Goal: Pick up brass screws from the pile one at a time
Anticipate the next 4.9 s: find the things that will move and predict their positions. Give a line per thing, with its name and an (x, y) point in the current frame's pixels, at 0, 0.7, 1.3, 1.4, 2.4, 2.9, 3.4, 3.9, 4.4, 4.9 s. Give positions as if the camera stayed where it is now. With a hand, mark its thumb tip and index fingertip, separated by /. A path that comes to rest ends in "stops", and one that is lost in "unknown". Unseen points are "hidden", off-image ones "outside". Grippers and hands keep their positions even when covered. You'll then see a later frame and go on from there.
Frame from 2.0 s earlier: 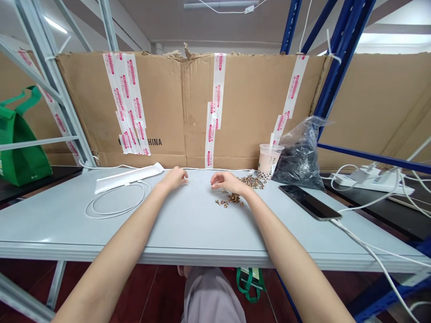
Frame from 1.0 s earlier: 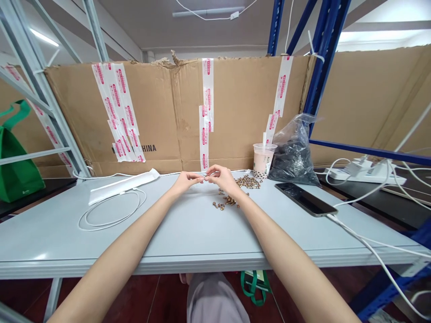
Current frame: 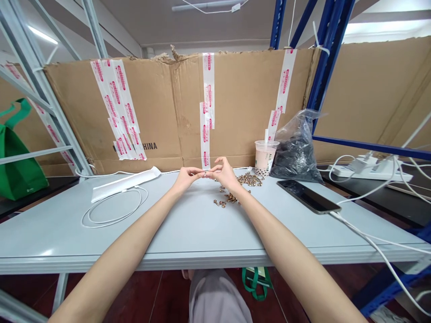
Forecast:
right hand: (207, 173)/(217, 164) (208, 172)/(218, 164) (209, 171)/(215, 167) (209, 171)/(215, 167) (208, 171)/(209, 175) (210, 172)/(210, 174) stops

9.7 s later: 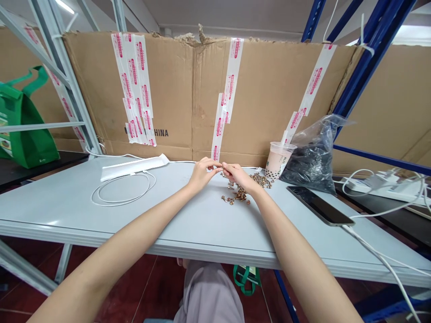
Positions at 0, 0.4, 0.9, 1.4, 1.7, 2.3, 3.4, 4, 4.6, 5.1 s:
small brass screw: hidden hidden hidden hidden hidden hidden (220, 188) (217, 185) (223, 169) (222, 170)
left hand: (223, 169)/(224, 167) (222, 168)/(222, 166) (222, 168)/(223, 167) (224, 169)/(224, 168) (223, 170)/(224, 168) (222, 169)/(224, 168) (198, 177)/(197, 172) (199, 178)/(198, 179) (204, 178)/(206, 176) (205, 179)/(205, 182)
right hand: (222, 162)/(229, 174) (223, 164)/(226, 173) (222, 164)/(225, 172) (223, 165)/(226, 173) (223, 163)/(230, 174) (222, 165)/(225, 174) (221, 192)/(220, 187) (221, 185)/(214, 182) (224, 172)/(221, 169) (223, 172)/(221, 170)

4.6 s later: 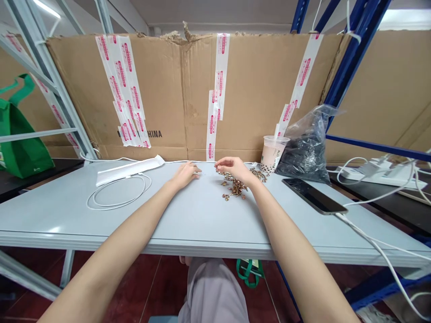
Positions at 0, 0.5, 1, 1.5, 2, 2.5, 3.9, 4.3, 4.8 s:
left hand: (199, 177)/(201, 174) (201, 178)/(200, 180) (202, 177)/(203, 180) (206, 171)/(207, 174) (213, 163)/(214, 167) (214, 164)/(213, 164) (213, 165)/(213, 162) (215, 167)/(214, 165) (216, 168)/(216, 166)
right hand: (217, 169)/(215, 167) (216, 169)/(214, 168) (215, 170)/(213, 170) (213, 171)/(213, 169) (215, 163)/(217, 162) (214, 163)/(215, 161) (215, 162)/(215, 168) (216, 161)/(221, 173) (216, 160)/(222, 173)

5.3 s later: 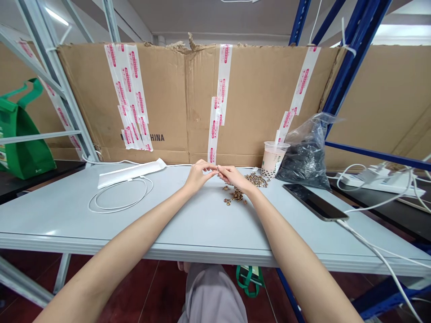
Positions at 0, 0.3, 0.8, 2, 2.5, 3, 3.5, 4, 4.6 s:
small brass screw: (218, 170) (218, 169) (219, 168) (220, 172) (220, 173) (217, 182) (219, 177) stops
left hand: (219, 171)/(219, 169) (219, 171)/(219, 168) (218, 171)/(219, 168) (220, 173)/(220, 170) (221, 175)/(220, 173) (219, 184)/(218, 183) (218, 178)/(218, 178) (218, 178)/(218, 178) (219, 180)/(217, 182)
right hand: (219, 165)/(223, 177) (219, 164)/(221, 174) (220, 164)/(222, 174) (220, 167)/(225, 176) (219, 168)/(225, 178) (217, 180)/(222, 187) (217, 173)/(222, 182) (217, 175)/(221, 181) (216, 178)/(221, 183)

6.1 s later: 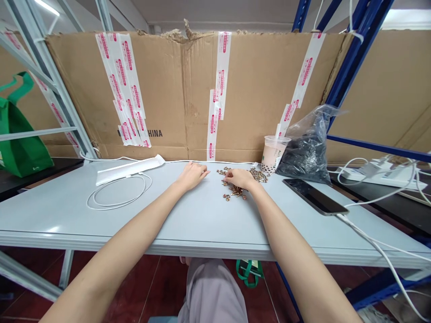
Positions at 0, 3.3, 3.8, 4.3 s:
left hand: (210, 173)/(205, 175) (195, 168)/(197, 170) (195, 158)/(197, 152) (199, 157)/(199, 159)

